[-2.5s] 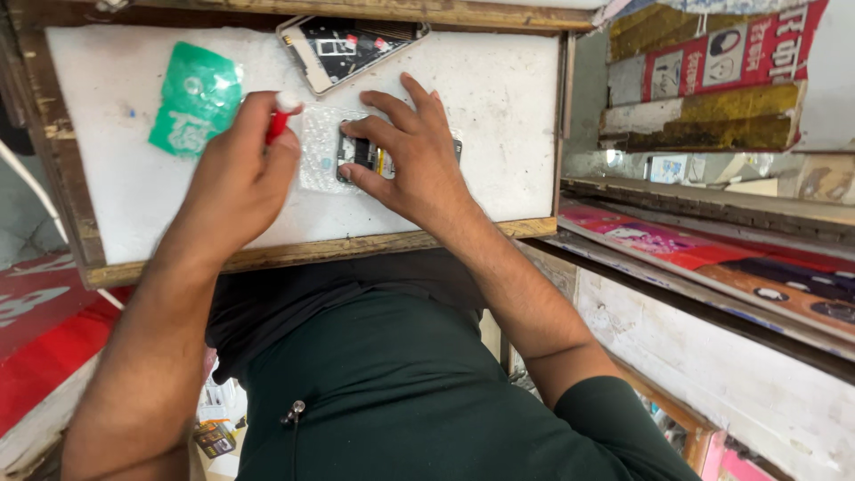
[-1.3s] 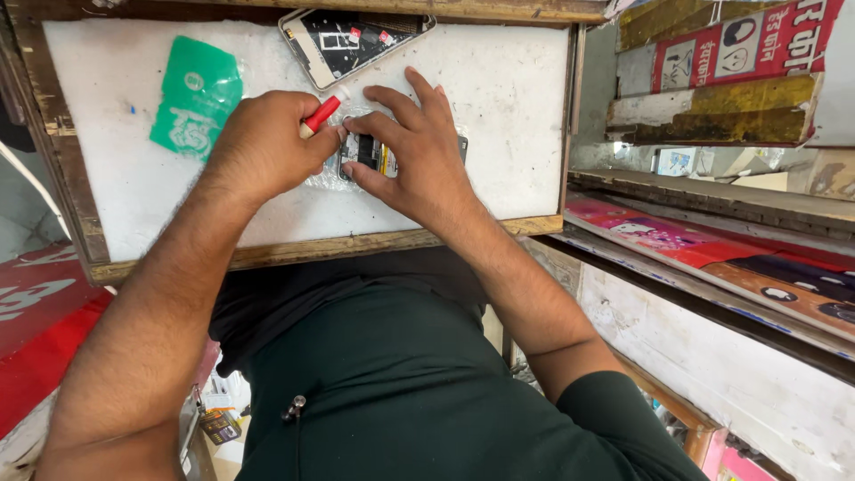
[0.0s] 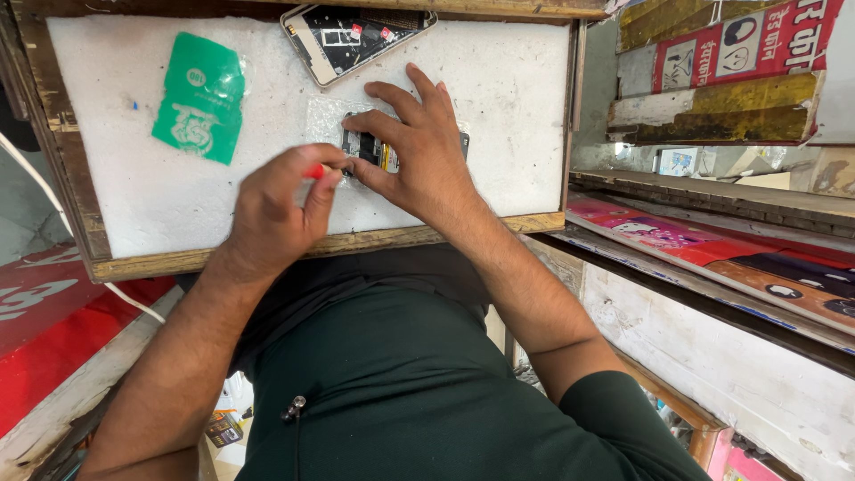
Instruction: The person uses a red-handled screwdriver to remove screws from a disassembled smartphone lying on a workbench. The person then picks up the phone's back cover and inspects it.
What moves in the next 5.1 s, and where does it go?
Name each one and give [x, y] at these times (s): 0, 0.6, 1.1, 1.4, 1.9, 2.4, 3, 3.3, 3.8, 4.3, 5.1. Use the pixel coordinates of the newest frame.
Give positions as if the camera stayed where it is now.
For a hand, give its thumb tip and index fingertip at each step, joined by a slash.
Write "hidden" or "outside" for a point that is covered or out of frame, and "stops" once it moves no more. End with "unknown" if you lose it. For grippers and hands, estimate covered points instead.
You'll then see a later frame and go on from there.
red-handled screwdriver: [318, 171] hidden hidden hidden hidden hidden [295, 136] [298, 127] hidden hidden [338, 134]
left hand: [343, 170]/[328, 142] [347, 184]/[357, 158] [348, 169]/[354, 147] [338, 182]/[364, 154] [329, 185]/[360, 156] [343, 194]/[354, 159] [316, 138]/[282, 88] [317, 129]/[278, 86] [335, 163]/[342, 144] [340, 149]/[360, 118] [335, 150]/[347, 111]

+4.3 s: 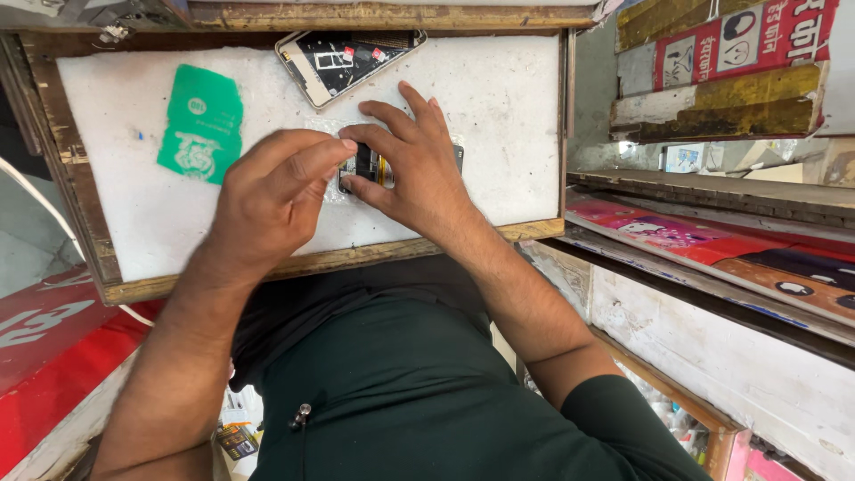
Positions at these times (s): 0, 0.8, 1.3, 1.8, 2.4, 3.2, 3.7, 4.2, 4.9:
red-handled screwdriver: hidden [336, 152] [336, 152] [321, 141] [303, 129] hidden hidden [339, 142] hidden
left hand: [339, 165]/[356, 136] [334, 167]/[343, 130] [349, 171]/[345, 133] [350, 172]/[351, 133] [324, 129]/[286, 86] [342, 158]/[380, 122] [340, 144]/[370, 109] [346, 138]/[356, 109] [349, 145]/[370, 111]
right hand: [348, 184]/[348, 136] [351, 183]/[351, 136] [350, 184]/[352, 135] [349, 183]/[353, 131] [345, 186]/[346, 132] [346, 186]/[352, 127] [350, 181]/[354, 119] [363, 171]/[356, 144] [367, 178]/[358, 158]

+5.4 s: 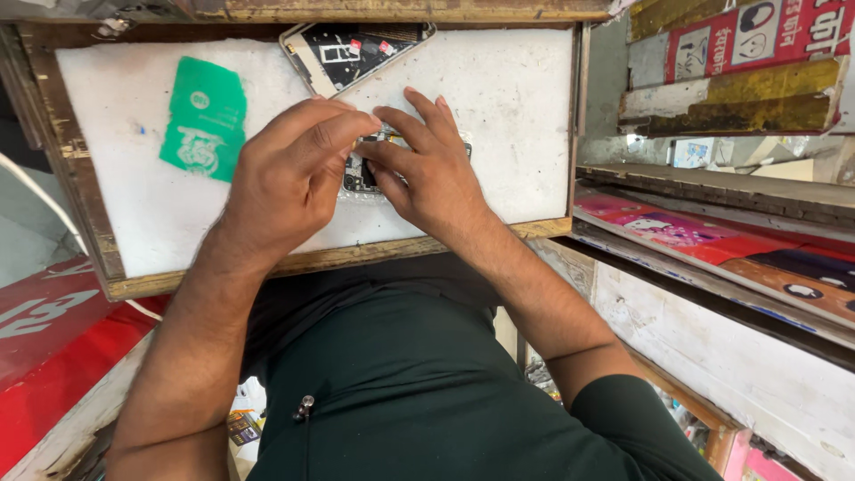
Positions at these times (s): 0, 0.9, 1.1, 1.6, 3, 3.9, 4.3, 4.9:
red-handled screwdriver: hidden [278, 104] [257, 74] [282, 49] [270, 90] [316, 119] [336, 132] [339, 105]
left hand: [345, 146]/[372, 116] [300, 93]/[255, 44] [275, 79]/[218, 34] [305, 56]/[254, 7] [291, 72]/[220, 18] [360, 132]/[367, 102] [346, 123]/[370, 83] [352, 103]/[360, 65]
right hand: [377, 170]/[362, 148] [450, 156]/[443, 136] [447, 155]/[440, 135] [444, 154]/[440, 137] [443, 146]/[437, 128] [430, 152]/[430, 137] [428, 151]/[428, 137] [443, 148]/[434, 134]

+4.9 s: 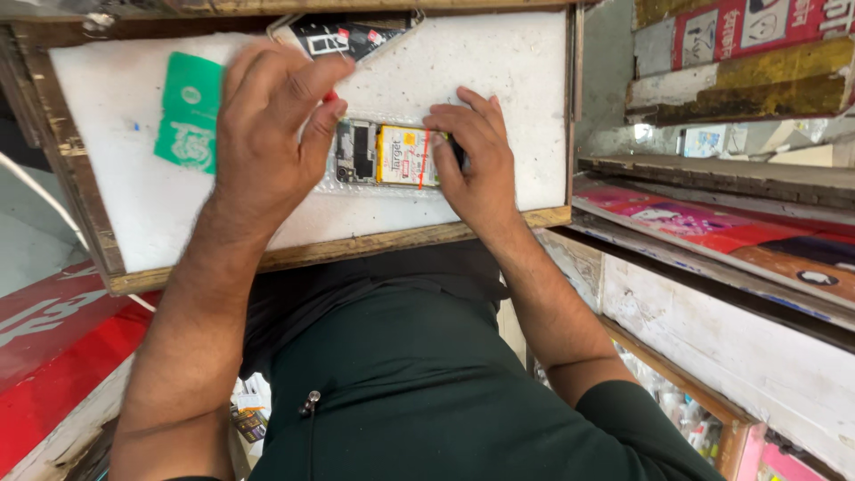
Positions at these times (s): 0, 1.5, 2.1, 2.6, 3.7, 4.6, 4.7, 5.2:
red-handled screwdriver: [330, 98] [334, 119] [268, 49] [284, 12] [250, 26] [342, 143] [324, 137] [338, 154]
left hand: [344, 95]/[349, 55] [354, 113]/[361, 78] [293, 48]/[237, 6] [312, 0]/outside outside [355, 150]/[306, 121] [341, 143]/[285, 117] [353, 158]/[302, 128]
right hand: [440, 140]/[430, 126] [455, 152]/[441, 127] [465, 148]/[446, 126] [467, 144]/[454, 125] [454, 147]/[445, 124] [407, 174]/[412, 165] [411, 171]/[415, 165] [405, 181]/[418, 171]

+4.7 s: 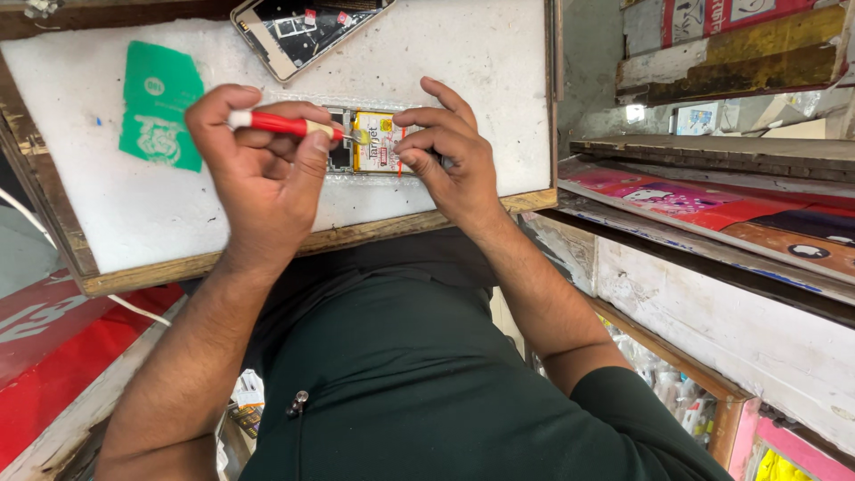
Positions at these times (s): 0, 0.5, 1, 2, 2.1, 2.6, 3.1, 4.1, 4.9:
red-handled screwdriver: [301, 127] [315, 143] [336, 151] hidden hidden [289, 170] [293, 174] hidden hidden
left hand: [320, 133]/[259, 107] [332, 147]/[275, 117] [354, 157]/[306, 118] [393, 175]/[397, 158] [396, 173]/[394, 154] [316, 160]/[267, 143] [313, 170]/[272, 149] [324, 177]/[319, 136] [333, 174]/[358, 153]
right hand: [395, 159]/[400, 153] [390, 170]/[403, 159] [392, 167]/[401, 159] [399, 159]/[404, 153] [399, 160]/[404, 152] [393, 164]/[398, 121] [410, 142]/[407, 118] stops

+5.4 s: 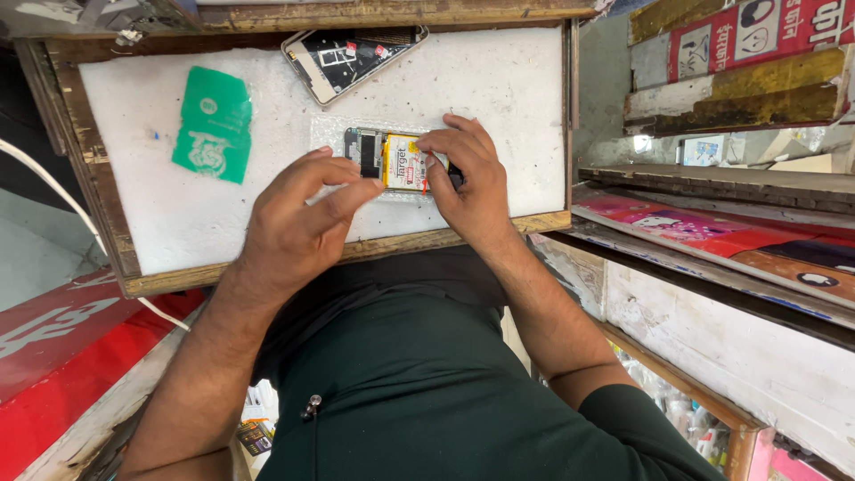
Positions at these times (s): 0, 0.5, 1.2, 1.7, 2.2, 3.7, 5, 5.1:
red-handled screwdriver: hidden [302, 34] [292, 30] [288, 29] [321, 60] [332, 58] [139, 115] [125, 139]
left hand: [356, 193]/[382, 177] [330, 13]/outside [319, 2]/outside [315, 4]/outside [330, 46]/[325, 23] [336, 45]/[346, 30] [177, 148]/[145, 108] [251, 150]/[230, 112]
right hand: [432, 159]/[423, 144] [431, 160]/[421, 145] [434, 163]/[424, 150] [430, 164]/[420, 151] [429, 164]/[419, 149] [432, 163]/[420, 150] [412, 195]/[412, 135] [414, 197]/[411, 133]

